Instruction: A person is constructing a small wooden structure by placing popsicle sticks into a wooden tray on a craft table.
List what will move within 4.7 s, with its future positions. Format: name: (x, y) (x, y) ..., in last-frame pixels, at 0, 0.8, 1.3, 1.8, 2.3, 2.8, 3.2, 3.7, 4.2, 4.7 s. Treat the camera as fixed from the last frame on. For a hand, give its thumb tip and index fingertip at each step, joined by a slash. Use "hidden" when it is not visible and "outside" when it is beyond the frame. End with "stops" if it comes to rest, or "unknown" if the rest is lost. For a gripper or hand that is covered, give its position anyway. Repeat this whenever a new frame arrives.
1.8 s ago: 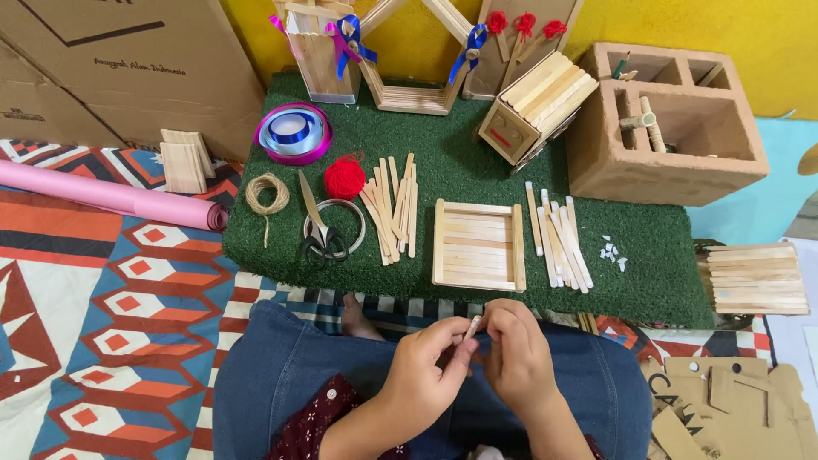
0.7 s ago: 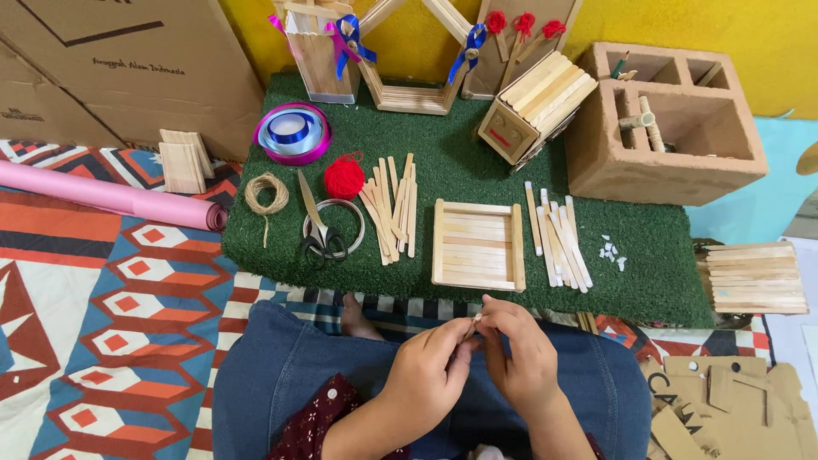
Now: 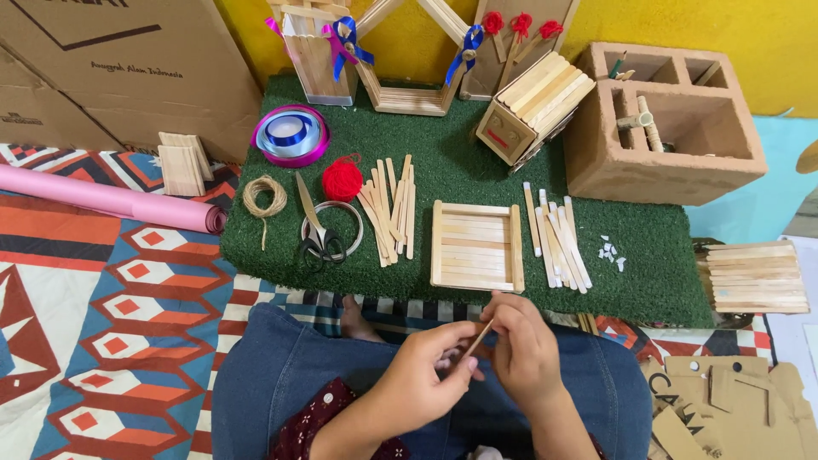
wooden popsicle stick: (472, 348) (436, 297) (418, 285) (418, 285) (420, 290) (434, 294) stops
left hand: (471, 368)/(491, 338) (434, 298)/(437, 280) (413, 281)/(410, 272) (426, 293)/(419, 277) (447, 311)/(443, 301) (451, 313)/(446, 314) (452, 314)/(446, 314) (453, 319)/(447, 319) stops
right hand: (494, 324)/(493, 321) (642, 257)/(641, 248) (637, 261)/(631, 245) (465, 319)/(463, 308) (460, 326)/(459, 310) (462, 328)/(459, 315) (463, 330)/(460, 315) (459, 334)/(456, 327) (460, 336)/(455, 326) (463, 341)/(456, 325)

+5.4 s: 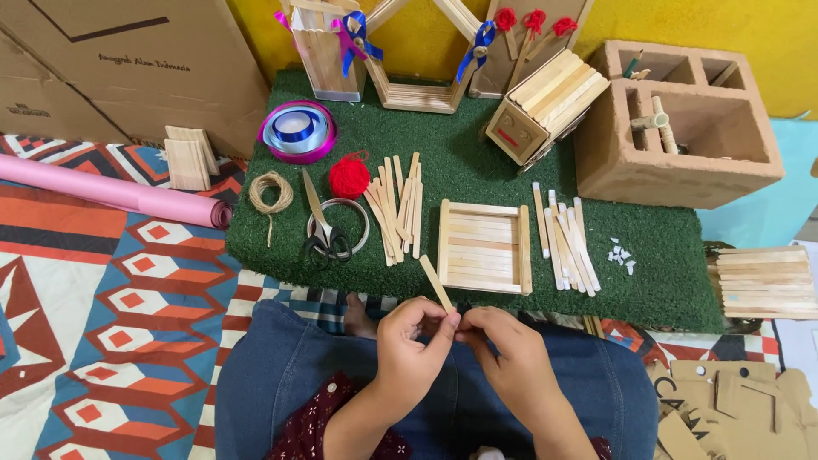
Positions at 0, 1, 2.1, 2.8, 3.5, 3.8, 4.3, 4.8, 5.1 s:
wooden popsicle stick: (442, 294) (442, 298) (436, 296) (422, 295) (434, 302) (433, 300) (433, 302) (436, 305) (427, 301)
right hand: (466, 342)/(461, 324) (461, 337)/(458, 320) (461, 339)/(459, 320) (459, 344)/(459, 333) (455, 342)/(456, 322) (464, 346)/(462, 331) (467, 339)/(467, 325) (469, 332)/(462, 315) (479, 330)/(477, 323)

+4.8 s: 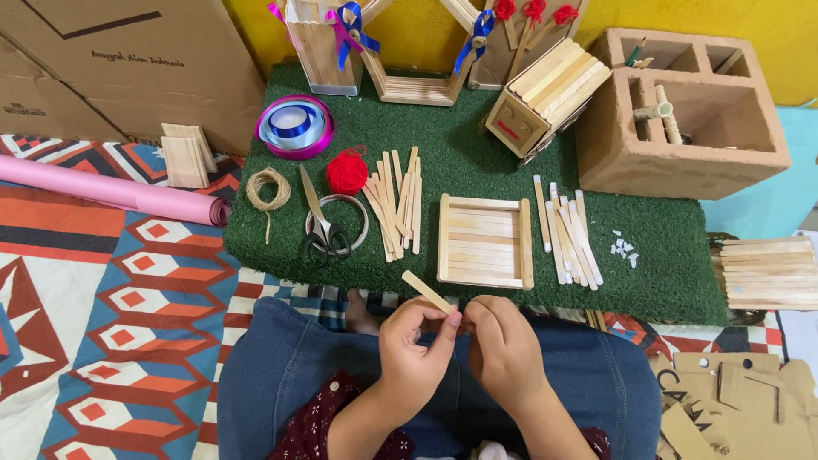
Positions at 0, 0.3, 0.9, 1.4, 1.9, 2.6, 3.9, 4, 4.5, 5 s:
wooden popsicle stick: (437, 299) (428, 295) (445, 358) (468, 370) (471, 375) (433, 329) (470, 204) (473, 205) (489, 197) (488, 202)
left hand: (458, 318)/(449, 319) (454, 317)/(443, 316) (476, 336)/(463, 334) (489, 342)/(474, 339) (493, 348)/(480, 343) (466, 329)/(455, 326) (438, 215)/(458, 188) (442, 213)/(459, 187) (459, 203)/(479, 187) (453, 214)/(457, 187)
right hand: (470, 326)/(464, 308) (480, 323)/(478, 317) (477, 332)/(481, 319) (485, 331)/(489, 325) (487, 339)/(492, 332) (511, 328)/(510, 319) (658, 257)/(651, 234) (663, 232)/(663, 230) (532, 223)/(525, 202) (528, 211)/(522, 200)

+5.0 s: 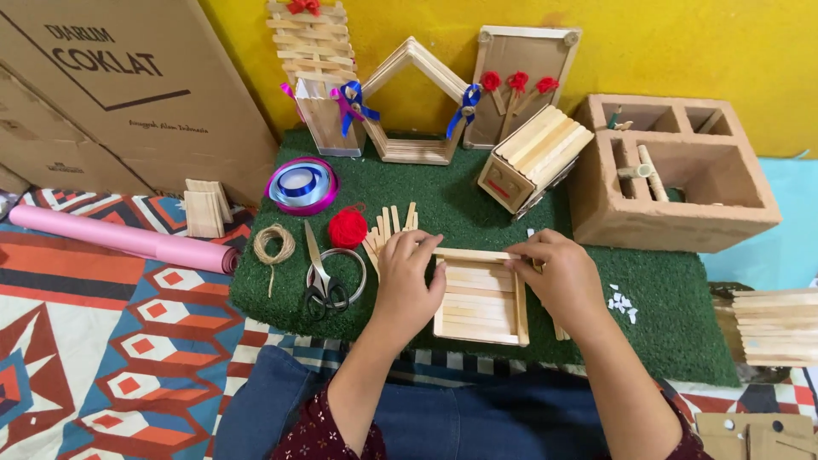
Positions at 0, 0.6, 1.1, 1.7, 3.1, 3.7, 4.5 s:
left hand: (442, 266)/(446, 240) (437, 256)/(445, 247) (434, 258)/(442, 244) (430, 257)/(442, 247) (433, 253)/(442, 249) (435, 252)/(441, 252) (425, 260)/(435, 246)
right hand: (515, 263)/(508, 252) (511, 266)/(510, 251) (518, 265)/(515, 254) (520, 263)/(515, 252) (526, 265)/(522, 251) (524, 264)/(521, 257) (539, 270)/(526, 252)

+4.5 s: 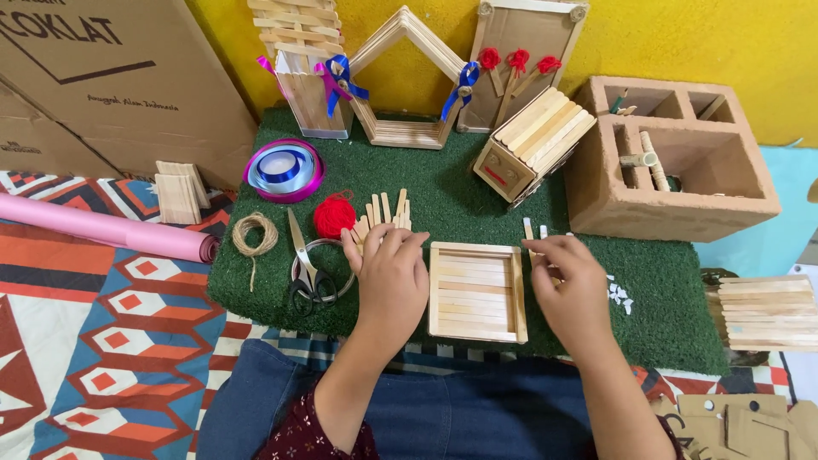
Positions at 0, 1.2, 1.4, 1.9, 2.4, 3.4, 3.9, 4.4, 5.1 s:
wooden popsicle stick with white taped ends: hidden hidden hidden hidden hidden (487, 350) (475, 375) (469, 356) (469, 366)
left hand: (420, 251)/(430, 236) (428, 260)/(441, 243) (423, 263)/(439, 238) (427, 255)/(445, 243) (427, 260)/(447, 242) (493, 356)/(492, 351) (466, 355)/(467, 328) (473, 366)/(476, 337) (476, 373)/(481, 343)
right hand: (538, 261)/(524, 242) (517, 267)/(507, 251) (516, 269)/(512, 244) (513, 275)/(498, 251) (513, 273)/(501, 253) (481, 368)/(496, 365) (475, 368)/(476, 357) (480, 368)/(481, 345) (482, 369)/(483, 350)

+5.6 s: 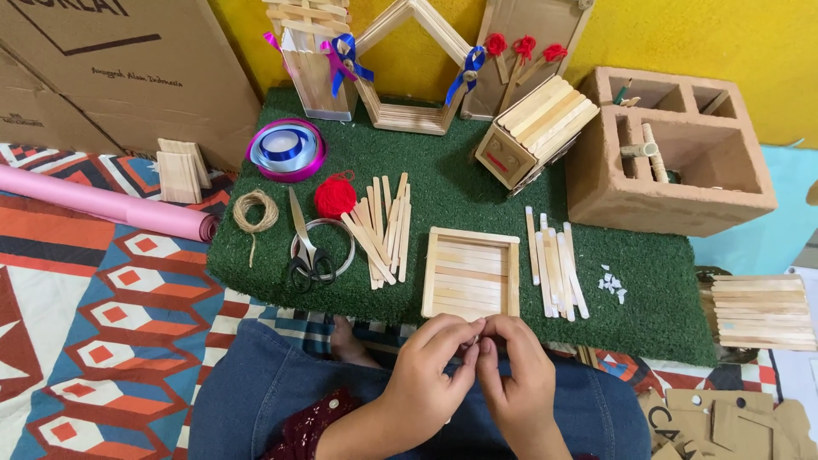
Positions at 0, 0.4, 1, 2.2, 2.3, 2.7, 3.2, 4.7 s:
wooden popsicle stick with white taped ends: (464, 368) (465, 374) (469, 357) (487, 355) (493, 356) (486, 348) (485, 352) (491, 361)
left hand: (476, 354)/(481, 329) (477, 355)/(482, 330) (474, 354)/(479, 330) (489, 364)/(498, 338) (494, 371)/(505, 339) (487, 359)/(490, 334) (485, 358)/(490, 337) (493, 370)/(498, 344)
right hand: (481, 347)/(480, 328) (483, 345)/(479, 333) (482, 351)/(482, 333) (493, 346)/(496, 340) (502, 342)/(501, 336) (501, 348)/(510, 332) (489, 357)/(499, 339) (502, 353)/(508, 342)

